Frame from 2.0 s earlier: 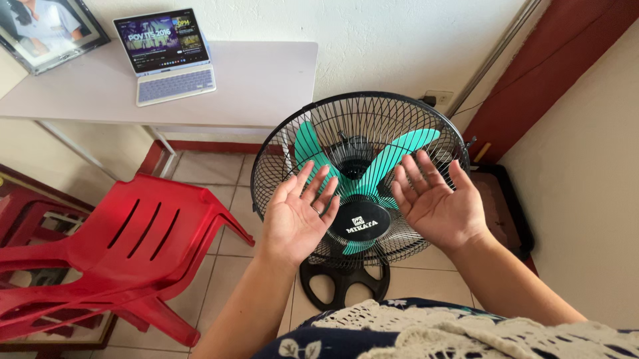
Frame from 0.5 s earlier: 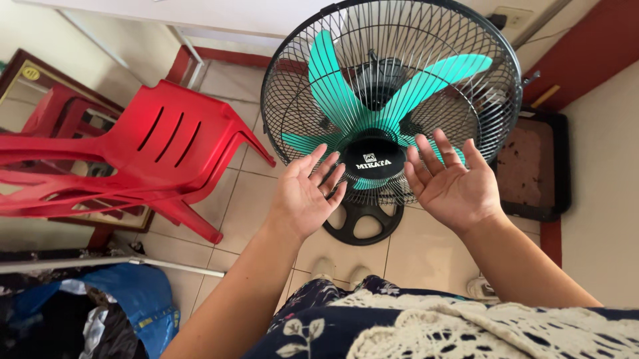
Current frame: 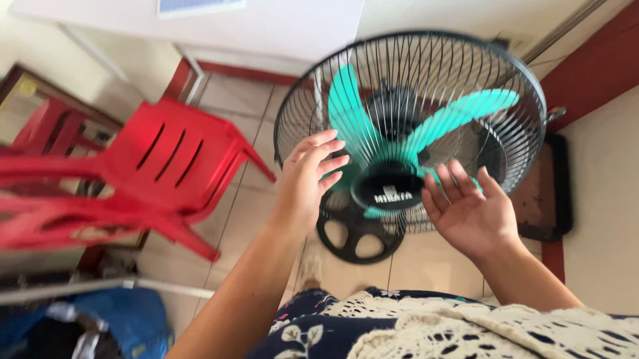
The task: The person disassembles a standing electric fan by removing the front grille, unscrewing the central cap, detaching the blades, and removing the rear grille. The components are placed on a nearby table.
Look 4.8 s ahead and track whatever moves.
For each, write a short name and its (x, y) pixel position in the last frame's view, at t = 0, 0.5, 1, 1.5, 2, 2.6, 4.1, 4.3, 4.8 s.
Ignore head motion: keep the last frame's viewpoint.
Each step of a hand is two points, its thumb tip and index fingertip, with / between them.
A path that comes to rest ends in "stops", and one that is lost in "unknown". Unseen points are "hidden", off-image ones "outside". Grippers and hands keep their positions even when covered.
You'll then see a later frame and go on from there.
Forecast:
black wire front fan grille: (397, 162) (397, 162) (387, 164) (385, 160) (383, 158) (382, 152) (393, 144) (395, 145) (403, 149)
left hand: (325, 148)/(332, 136) (427, 76)/(439, 58) (482, 64)/(473, 72) (486, 57)/(476, 62) (491, 59)/(480, 59) (346, 33)/(341, 26) (278, 66)/(286, 71) (267, 105)/(278, 113) (275, 111)/(290, 117)
right hand: (483, 170)/(455, 168) (536, 158)/(514, 156) (532, 118)/(520, 133) (533, 117)/(527, 123) (538, 118)/(532, 120) (483, 181)/(469, 183) (449, 191)/(437, 191) (450, 202)/(439, 198) (447, 204)/(430, 196)

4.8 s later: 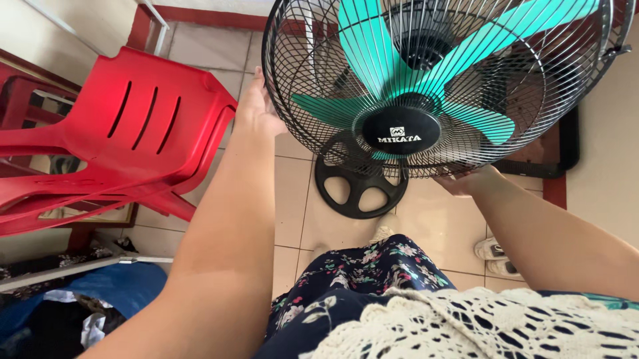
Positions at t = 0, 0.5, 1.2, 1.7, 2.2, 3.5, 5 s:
black wire front fan grille: (411, 102) (402, 102) (400, 112) (413, 104) (353, 137) (31, 40) outside
left hand: (256, 72)/(275, 78) (227, 17)/(245, 12) outside outside (165, 5)/outside outside outside
right hand: (465, 160)/(445, 153) (457, 149)/(449, 149) (459, 161)/(445, 160) (479, 167)/(457, 172) (457, 174)/(434, 177) outside outside

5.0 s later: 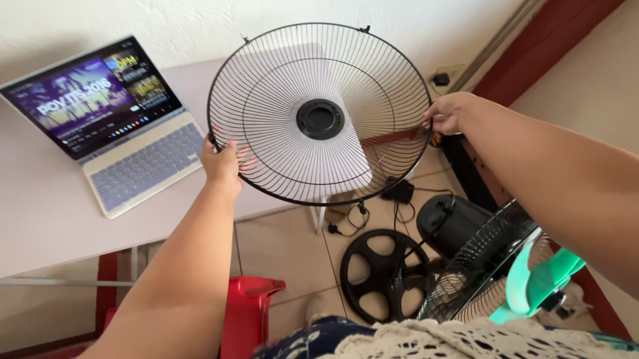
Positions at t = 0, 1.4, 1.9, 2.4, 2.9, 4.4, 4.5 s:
round black blade cap: (602, 287) (602, 287) (602, 287) (602, 287) (602, 287) (599, 276) (594, 272)
left hand: (233, 141)/(219, 128) (286, 112)/(285, 108) (460, 221)/(457, 215) (521, 335)/(512, 314) (513, 262)/(469, 245) (547, 260)/(513, 248) (546, 260)/(512, 251)
right hand: (423, 113)/(420, 103) (447, 78)/(442, 76) outside (635, 269)/(620, 272) (545, 226)/(533, 236) (561, 230)/(545, 241) (557, 227)/(536, 239)

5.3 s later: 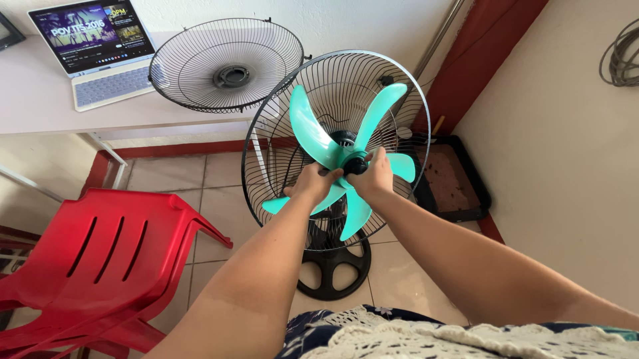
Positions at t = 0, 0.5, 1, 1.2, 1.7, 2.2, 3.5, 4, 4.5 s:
right hand: (344, 173)/(371, 156) (356, 159)/(362, 170) (353, 161)/(369, 171) (349, 162)/(366, 167) (344, 177)/(361, 159) (350, 159)/(360, 172) (345, 169)/(366, 169) (358, 160)/(357, 175) (345, 180)/(362, 162)

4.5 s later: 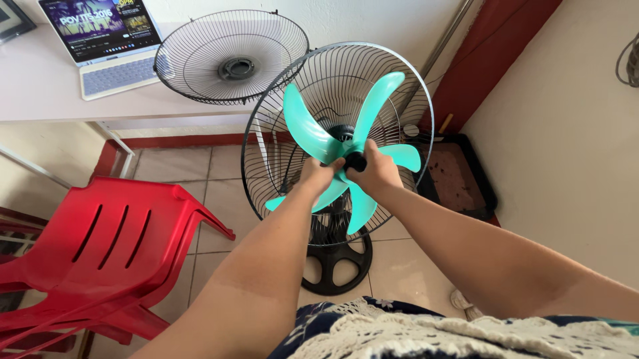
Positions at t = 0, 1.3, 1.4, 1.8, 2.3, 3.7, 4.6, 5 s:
round black blade cap: (355, 162) (371, 164) (371, 166) (356, 160) (349, 167) (358, 186) (255, 125) (239, 115)
teal five-blade fan propeller: (352, 157) (352, 157) (352, 157) (352, 157) (352, 157) (352, 157) (355, 188) (361, 198)
left hand: (343, 160)/(337, 157) (340, 159)/(333, 155) (341, 158)/(334, 158) (336, 161)/(341, 164) (321, 174)/(326, 168) (343, 206)/(339, 194) (213, 85)/(213, 86) (230, 112)/(231, 111)
right hand: (349, 173)/(366, 156) (363, 168)/(386, 160) (363, 170)/(385, 165) (354, 158)/(361, 158) (384, 158)/(374, 165) (383, 161)/(372, 164) (364, 198)/(369, 173) (370, 213)/(370, 186)

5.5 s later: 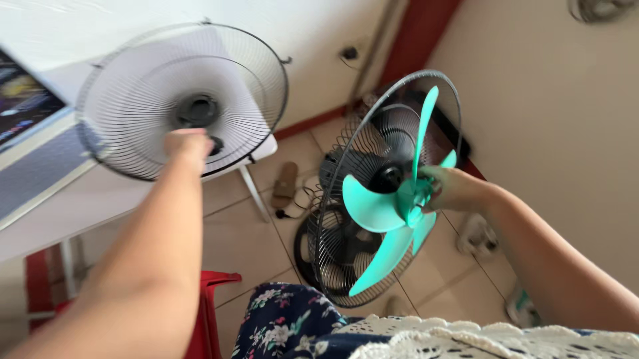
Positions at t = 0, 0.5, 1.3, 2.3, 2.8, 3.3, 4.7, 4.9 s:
round black blade cap: (215, 146) (231, 150) stops
teal five-blade fan propeller: (412, 199) (411, 196) (400, 191) (456, 217) (454, 214) (544, 155) (393, 177) (242, 137)
left hand: (204, 140)/(200, 134) (209, 165)/(193, 164) (404, 222)/(365, 197) (455, 241)/(421, 213) (461, 242)/(425, 210) (508, 246)/(449, 249) (378, 231)/(381, 229) (136, 153)/(156, 144)
right hand: (426, 214)/(408, 180) (427, 199)/(403, 165) (416, 204)/(394, 169) (479, 213)/(442, 186) (482, 196)/(438, 174) (598, 148)/(592, 108) (482, 212)/(481, 195) (455, 232)/(441, 215)

